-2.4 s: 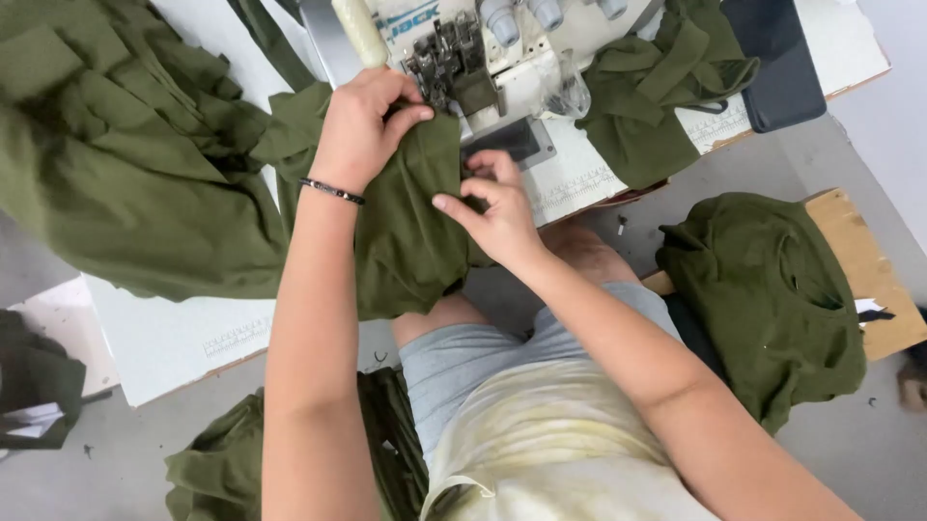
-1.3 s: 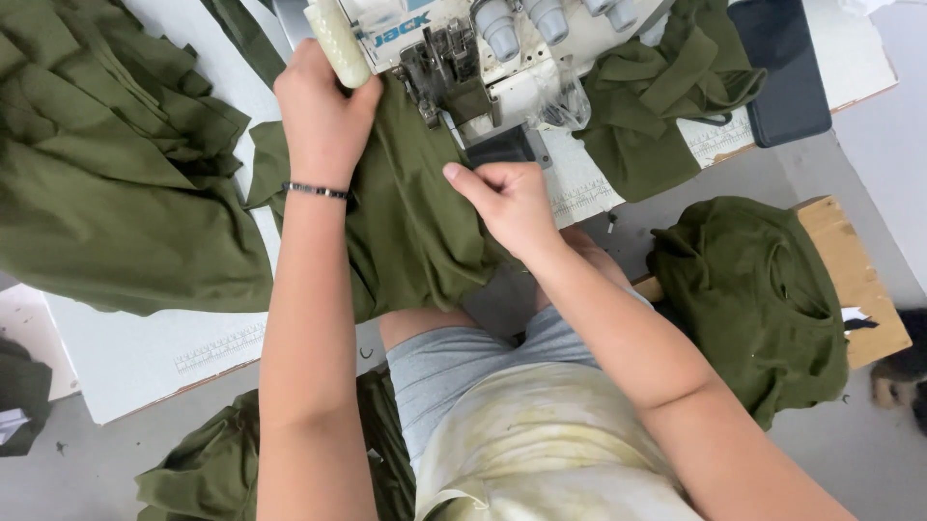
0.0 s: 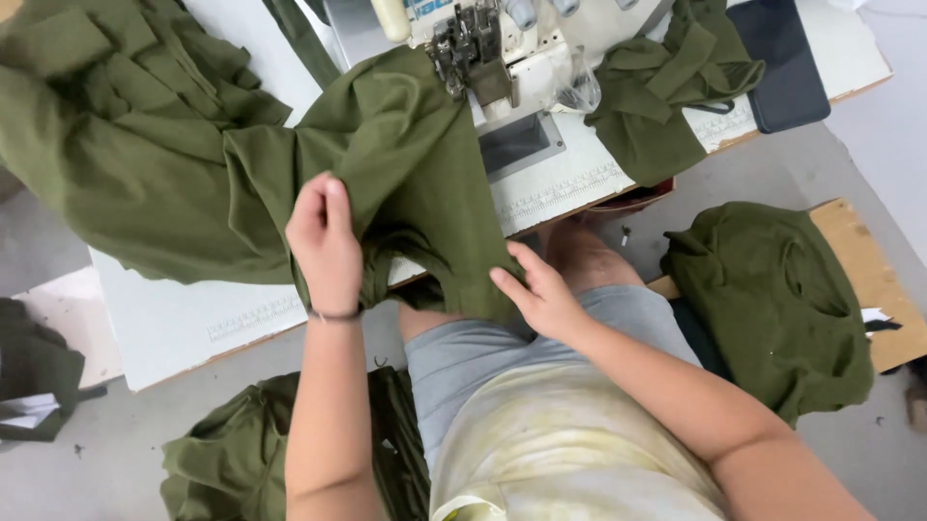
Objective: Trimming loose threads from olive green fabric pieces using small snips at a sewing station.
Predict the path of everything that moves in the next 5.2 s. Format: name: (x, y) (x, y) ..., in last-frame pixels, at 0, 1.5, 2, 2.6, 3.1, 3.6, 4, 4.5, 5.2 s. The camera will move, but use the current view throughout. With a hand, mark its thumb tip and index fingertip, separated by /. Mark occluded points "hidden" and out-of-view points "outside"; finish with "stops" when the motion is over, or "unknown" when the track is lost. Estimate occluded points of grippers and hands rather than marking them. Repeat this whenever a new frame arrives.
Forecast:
olive green T-shirt: (398, 181) (414, 239) (431, 218) (421, 191) (427, 184) (421, 177) (417, 174) (394, 163) (388, 191)
left hand: (331, 183)/(343, 184) (355, 180)/(346, 178) (455, 218)/(451, 212) (485, 219)/(476, 210) (512, 255)/(510, 253) (495, 226)/(495, 220) (497, 225)/(504, 223) (469, 196)/(485, 167) (455, 159)/(412, 83)
right hand: (499, 270)/(489, 246) (556, 295)/(547, 296) (483, 197)/(477, 206) (481, 174)/(469, 158) (488, 183)/(479, 175) (505, 207)/(494, 184) (517, 227)/(517, 182) (500, 213)/(513, 196) (483, 147)/(504, 126)

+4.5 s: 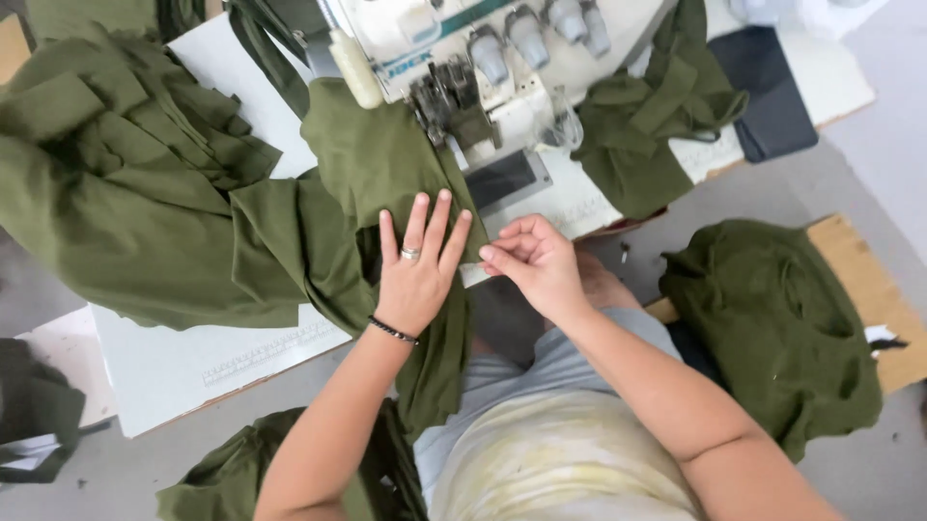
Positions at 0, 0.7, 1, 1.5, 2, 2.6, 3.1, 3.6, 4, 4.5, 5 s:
olive green T-shirt: (380, 210) (375, 237) (400, 233) (461, 238) (776, 330) (514, 302) (461, 246) (555, 490) (545, 426) (402, 246) (397, 235)
left hand: (455, 240)/(469, 212) (439, 204)/(395, 131) (523, 209)/(499, 187) (449, 193)/(460, 182) (730, 430)/(715, 349) (393, 364)/(417, 307) (170, 273)/(133, 265) (459, 426)/(453, 400) (468, 344)/(472, 333) (361, 167)/(377, 140) (357, 132)/(347, 114)
right hand: (488, 252)/(500, 236) (467, 189)/(488, 168) (536, 180)/(504, 165) (565, 223)/(579, 201) (876, 249)/(798, 217) (754, 213)/(683, 127) unknown

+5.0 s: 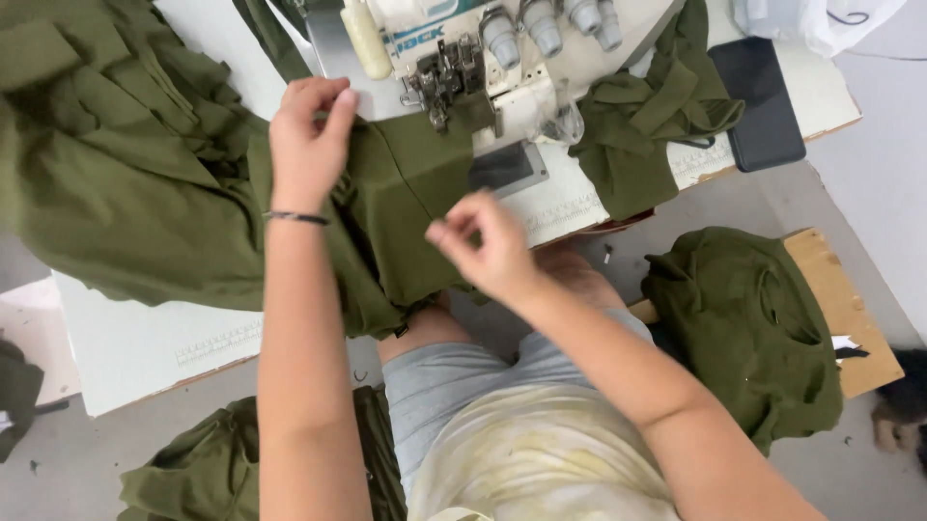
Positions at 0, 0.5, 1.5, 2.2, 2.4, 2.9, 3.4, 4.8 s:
olive green T-shirt: (391, 210) (393, 227) (393, 215) (416, 207) (418, 204) (427, 188) (394, 200) (373, 245)
left hand: (356, 98)/(346, 78) (417, 124)/(398, 117) (394, 127)/(395, 128) (417, 142)/(420, 144) (417, 136)/(420, 141) (406, 105)/(410, 109) (414, 128)/(396, 104) (415, 123)/(391, 97)
right hand: (437, 218)/(452, 201) (448, 261)/(486, 269) (452, 268)/(490, 280) (482, 278)/(514, 302) (482, 276)/(513, 300) (472, 247)/(510, 271) (450, 213)/(476, 235) (551, 102)/(557, 92)

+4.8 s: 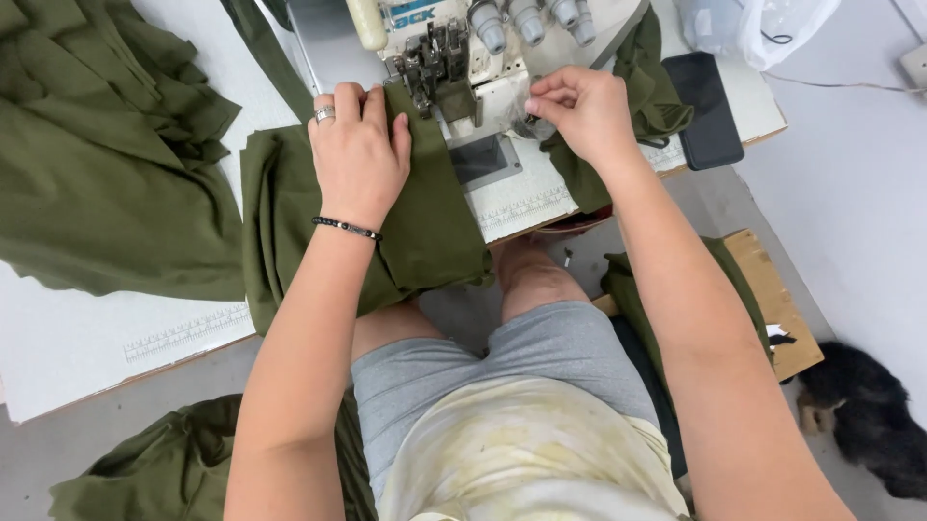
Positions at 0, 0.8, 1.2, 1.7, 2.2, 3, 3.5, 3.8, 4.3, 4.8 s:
bunch of olive fabric strips: (645, 94) (645, 94) (645, 94) (645, 94) (616, 100) (645, 88) stops
small black label: (532, 116) (535, 106) (533, 129) (501, 196) (441, 171) (418, 145) (418, 144) (421, 145) (427, 151) (433, 152)
curved metal tweezers: hidden hidden hidden hidden hidden (552, 161) (464, 173) (460, 162) (466, 170) (468, 171)
left hand: (399, 115)/(375, 89) (521, 128)/(528, 103) (530, 131)/(528, 125) (495, 188)/(499, 184) (431, 172)/(441, 171) (412, 151)/(416, 126) (407, 145)/(418, 143) (411, 144)/(419, 140) (413, 147)/(422, 143) (428, 150)/(430, 136)
right hand: (526, 104)/(531, 95) (541, 103)/(550, 80) (541, 124)/(551, 108) (511, 198)/(516, 184) (625, 91)/(626, 79) (560, 149)/(554, 148) (474, 170)/(465, 154) (468, 164)/(463, 155) (479, 177)/(463, 158) (474, 171)/(466, 172)

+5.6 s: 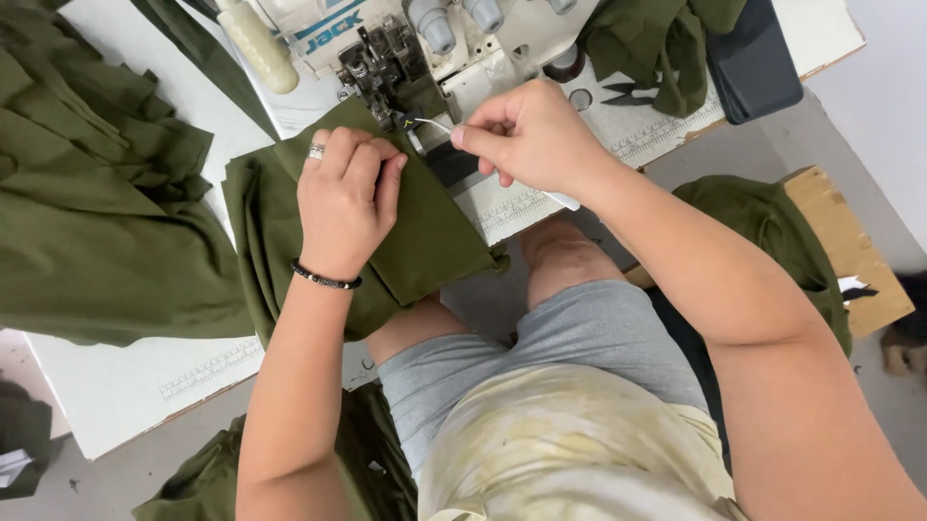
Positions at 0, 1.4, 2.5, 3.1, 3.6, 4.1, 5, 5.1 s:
olive green T-shirt: (365, 232) (369, 236) (376, 237) (396, 220) (384, 228) (395, 222) (363, 231) (365, 237)
curved metal tweezers: (471, 145) (481, 163) (480, 147) (439, 140) (437, 138) (439, 144) (521, 170) (533, 158)
right hand: (454, 134)/(461, 152) (458, 152)/(466, 167) (462, 137)/(468, 156) (426, 135)/(436, 159) (423, 130)/(438, 157) (423, 137)/(442, 171) (525, 170)/(528, 170) (541, 159)/(542, 158)

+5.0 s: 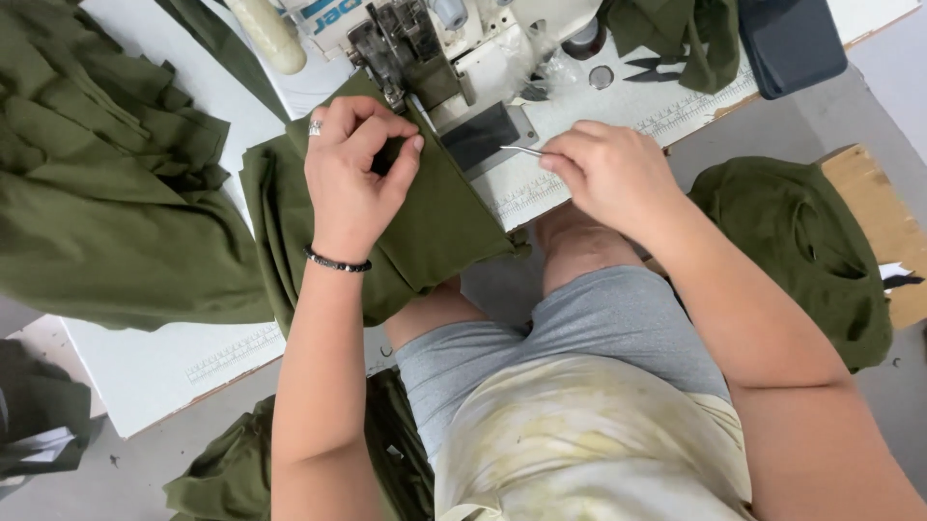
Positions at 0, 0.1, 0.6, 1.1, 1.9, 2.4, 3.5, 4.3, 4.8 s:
olive green T-shirt: (380, 217) (381, 222) (397, 217) (358, 216) (369, 265) (408, 270) (417, 234) (356, 183) (349, 181)
curved metal tweezers: (542, 155) (555, 143) (627, 89) stops
left hand: (415, 137)/(415, 136) (414, 134)/(415, 131) (366, 183)/(313, 143) (281, 202)/(214, 204) (382, 189)/(273, 132) (392, 269)/(371, 218) (384, 240)/(343, 210) (258, 40)/(193, 20) (323, 183)/(212, 142)
right hand: (546, 155)/(549, 155) (562, 144)/(563, 143) (492, 284)/(513, 248) (511, 279)/(528, 268) (524, 399)/(525, 420) (542, 423)/(551, 415) (529, 371)/(527, 364) (447, 214)/(444, 208) (398, 126)/(397, 116)

